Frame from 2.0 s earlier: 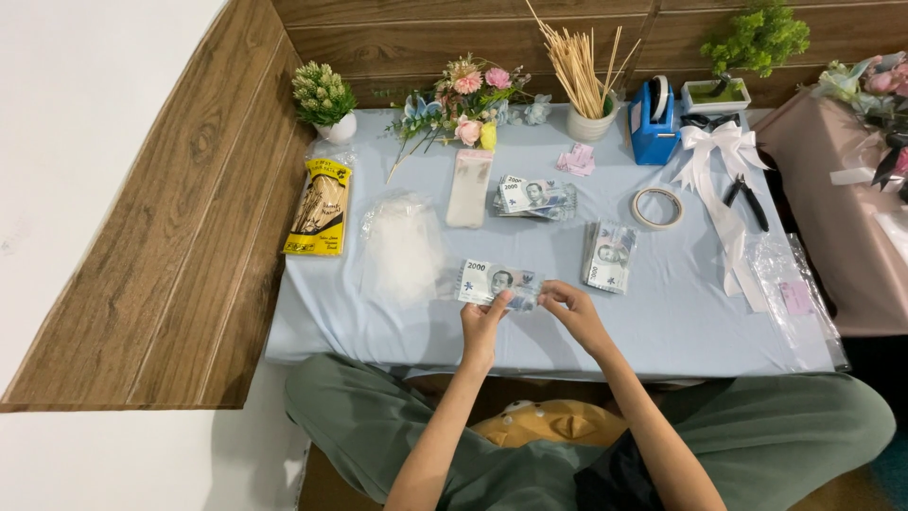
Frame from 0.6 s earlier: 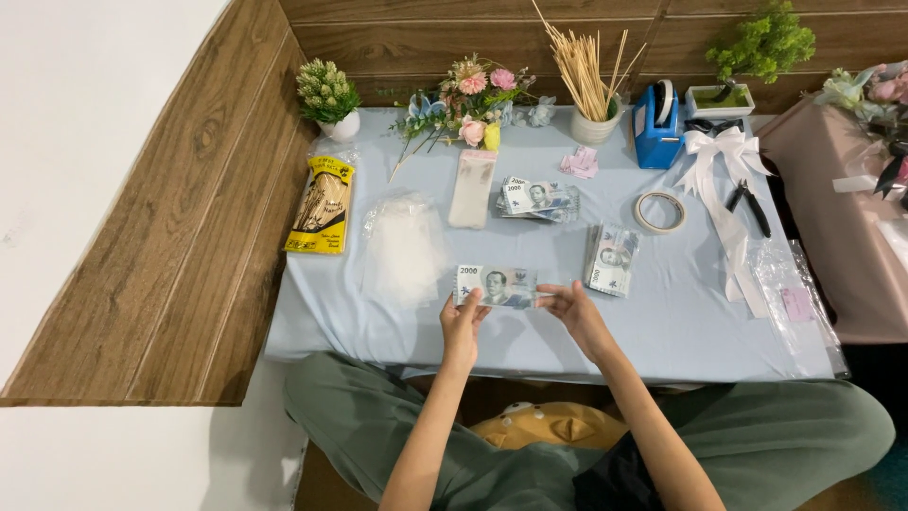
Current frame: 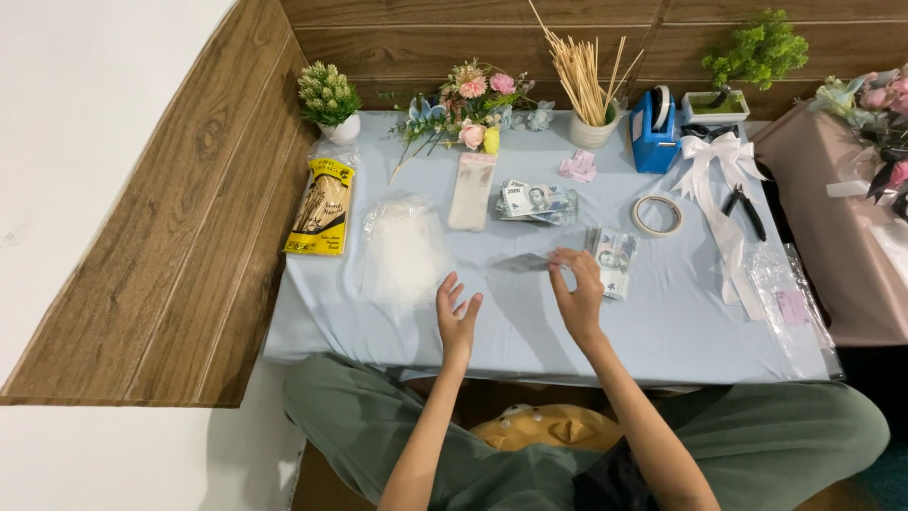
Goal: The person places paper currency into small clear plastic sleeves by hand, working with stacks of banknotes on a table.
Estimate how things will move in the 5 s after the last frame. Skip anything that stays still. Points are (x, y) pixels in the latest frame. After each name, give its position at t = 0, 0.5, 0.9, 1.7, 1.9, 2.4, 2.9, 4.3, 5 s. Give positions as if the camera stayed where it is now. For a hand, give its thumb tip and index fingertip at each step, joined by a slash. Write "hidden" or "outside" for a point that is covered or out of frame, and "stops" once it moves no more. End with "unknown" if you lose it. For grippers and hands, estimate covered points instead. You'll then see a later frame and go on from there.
2000 banknote in clear sleeve: (528, 263) (516, 294) (513, 297) (514, 300) (514, 301) (514, 299) (514, 299) (520, 293) (543, 339)
left hand: (480, 296)/(453, 276) (503, 332)/(506, 329) (496, 324)/(498, 324) (502, 332)/(503, 327) (500, 332)/(500, 325) (499, 329)/(508, 311) (496, 329)/(494, 314) (496, 331)/(508, 315) (526, 335)/(537, 324)
right hand: (550, 263)/(549, 264) (526, 331)/(525, 327) (523, 328)/(526, 326) (529, 331)/(536, 330) (529, 330)/(536, 330) (531, 329)/(533, 306) (532, 329)/(538, 313) (535, 322)/(530, 319) (563, 330)/(558, 317)

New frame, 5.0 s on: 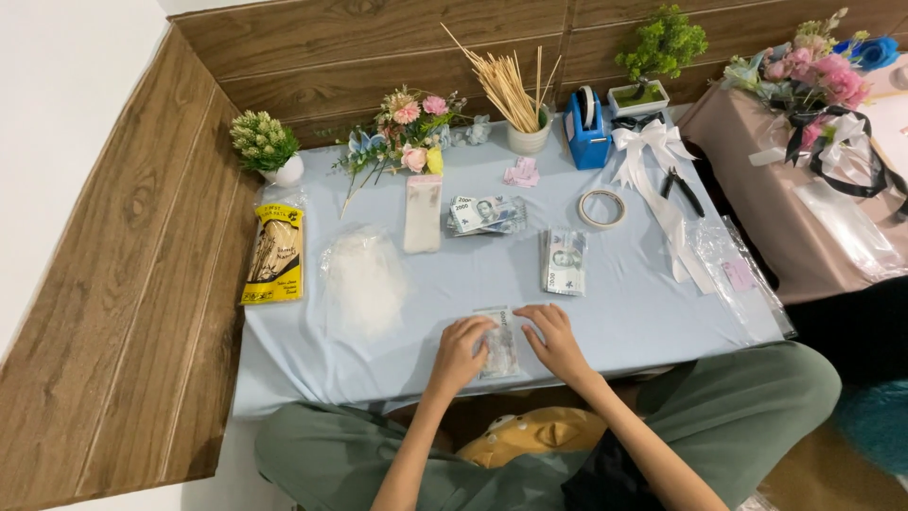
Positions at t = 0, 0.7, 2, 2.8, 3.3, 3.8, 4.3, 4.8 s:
2000 banknote in clear sleeve: (497, 341) (483, 319) (561, 276) stops
clear plastic sleeve: hidden hidden hidden hidden hidden (344, 300) (358, 274) (421, 183)
left hand: (487, 339)/(496, 327) (488, 346)/(490, 342) (391, 307)/(386, 292) (328, 325)/(326, 317) (329, 312)/(332, 307) (317, 312)/(334, 304) (347, 322)/(344, 307) (356, 324)/(349, 307)
right hand: (522, 328)/(515, 316) (519, 344)/(503, 323) (504, 303)/(501, 288) (468, 312)/(461, 298) (440, 316)/(431, 298) (344, 302)/(344, 298) (353, 230)/(357, 230) (425, 185)/(430, 185)

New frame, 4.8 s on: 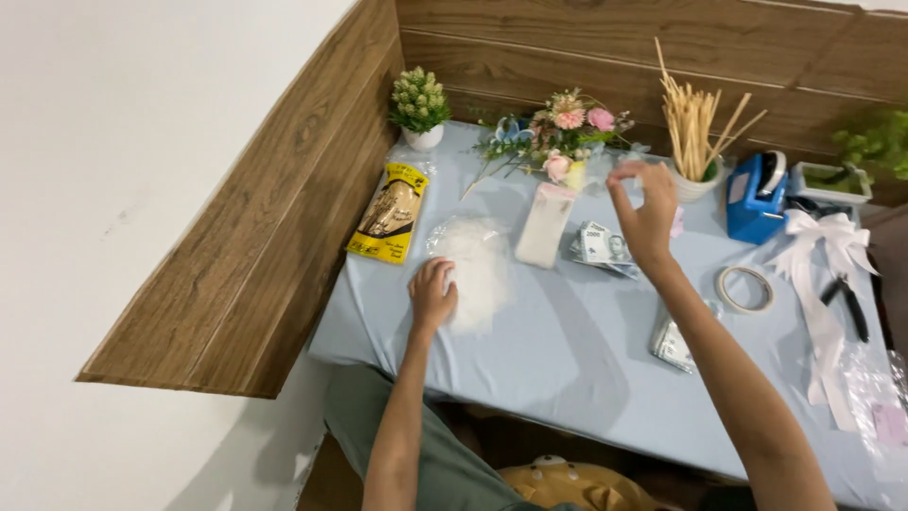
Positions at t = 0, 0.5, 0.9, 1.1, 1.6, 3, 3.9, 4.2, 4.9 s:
clear plastic sleeve: (603, 173) (557, 342) (593, 328) (597, 332) (602, 313) (568, 296) (564, 304) (563, 301) (568, 298)
2000 banknote: hidden hidden hidden hidden hidden (621, 235) (627, 315) (655, 309) (641, 316)
left hand: (454, 284)/(454, 266) (568, 315)/(565, 303) (585, 320)/(596, 308) (590, 328)/(601, 318) (545, 297)/(562, 293) (571, 294)/(572, 288) stops
right hand: (606, 177)/(612, 178) (578, 356)/(577, 355) (629, 322)/(630, 298) (619, 316)/(604, 314) (651, 310)/(649, 309) (654, 245)/(662, 252) (655, 323)/(660, 316) (682, 332)/(682, 328) (671, 333)/(668, 331)

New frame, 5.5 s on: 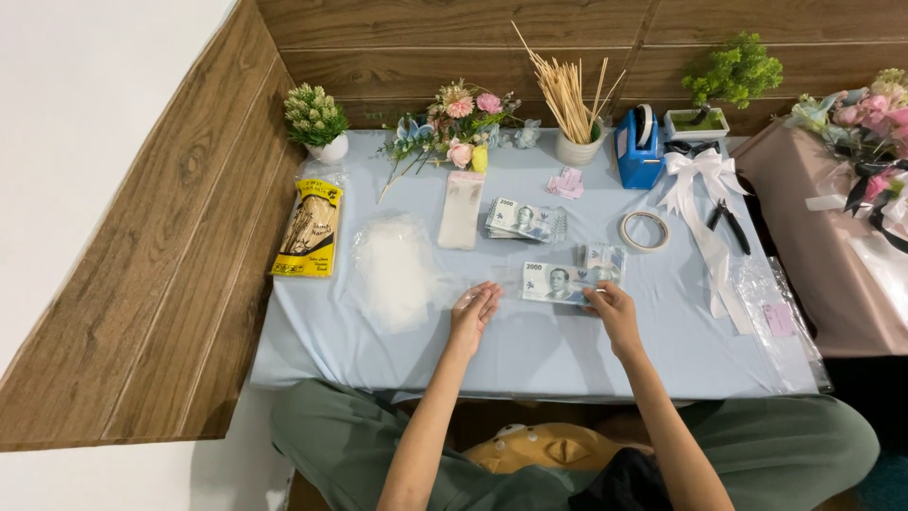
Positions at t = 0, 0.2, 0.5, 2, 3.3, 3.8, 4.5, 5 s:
clear plastic sleeve: (482, 290) (480, 290) (483, 290) (487, 286) (494, 290) (495, 292) stops
2000 banknote: (559, 284) (564, 281) (555, 287) (525, 287) (498, 290) stops
right hand: (585, 291)/(583, 290) (593, 292)/(592, 291) (584, 297)/(582, 297) (553, 293)/(553, 293) (531, 291)/(528, 293) (532, 297)/(533, 298) stops

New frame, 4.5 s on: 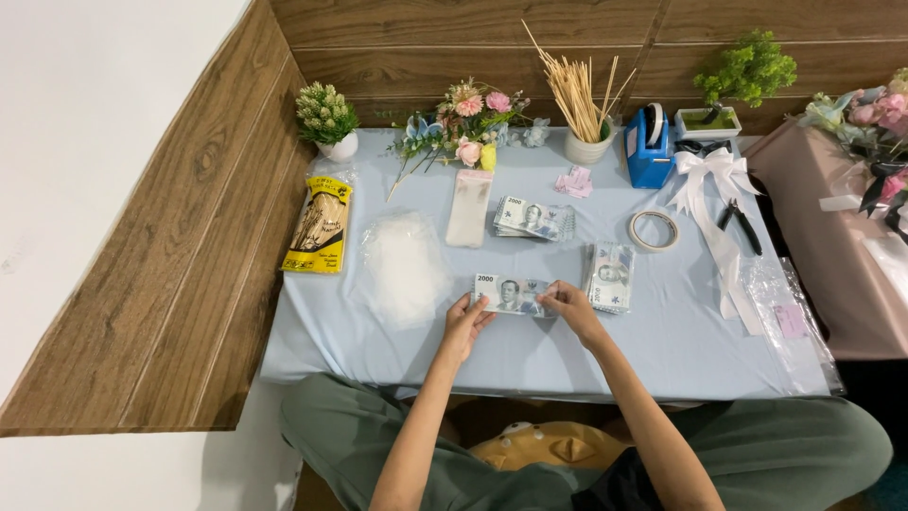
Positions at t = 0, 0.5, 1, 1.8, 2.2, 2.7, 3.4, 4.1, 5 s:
clear plastic sleeve: (506, 295) (509, 296) (512, 285) (537, 305) (525, 300) stops
2000 banknote: (509, 295) (509, 296) (509, 286) (537, 304) (525, 299) stops
left hand: (488, 295)/(484, 291) (488, 299)/(485, 292) (493, 299)/(487, 289) (521, 328)/(522, 327) (523, 336)/(523, 330) (516, 332)/(517, 320) (516, 335)/(519, 304) (514, 332)/(510, 318) (517, 333)/(518, 328)
right hand: (537, 298)/(541, 301) (539, 300)/(544, 305) (540, 287)/(540, 288) (545, 339)/(545, 330) (548, 332)/(546, 332) (542, 332)/(548, 332) (541, 331)/(549, 331) (544, 329)/(543, 314) (545, 332)/(541, 310)

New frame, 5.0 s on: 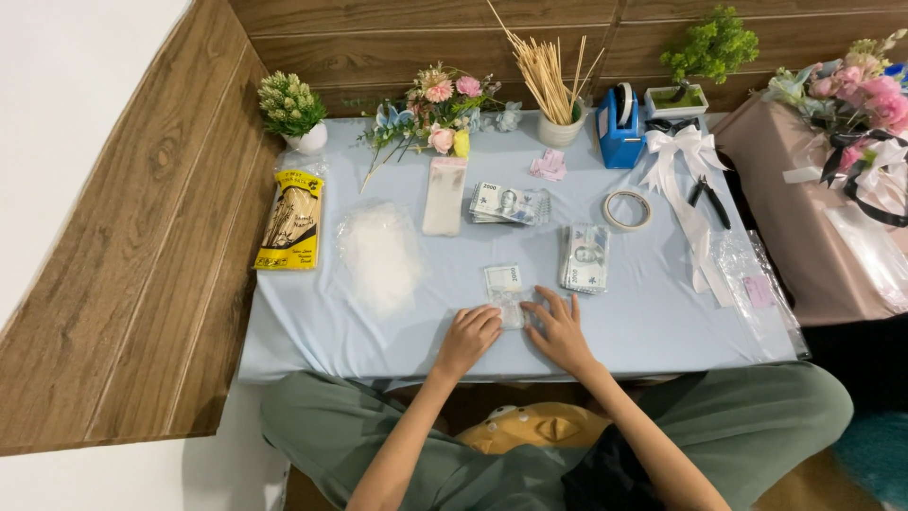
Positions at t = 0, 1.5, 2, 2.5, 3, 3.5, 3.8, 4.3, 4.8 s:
clear plastic sleeve: (505, 295) (584, 285) stops
2000 banknote: (505, 295) (584, 285) stops
clear plastic sleeve: hidden hidden hidden hidden hidden (359, 309) (370, 299) (435, 153) (485, 315)
left hand: (498, 330)/(500, 325) (399, 298)/(387, 284) (370, 307)/(369, 297) (375, 312)/(360, 294) (342, 318)/(331, 301) (344, 307)/(332, 295) (346, 306)/(346, 291) (370, 315)/(362, 297) (381, 308)/(375, 291)
right hand: (527, 327)/(522, 305) (548, 297)/(538, 295) (485, 308)/(475, 309) (415, 303)/(404, 297) (379, 310)/(374, 305) (361, 307)/(342, 285) (354, 265)/(357, 265) (447, 134)/(448, 134) (493, 335)/(489, 336)

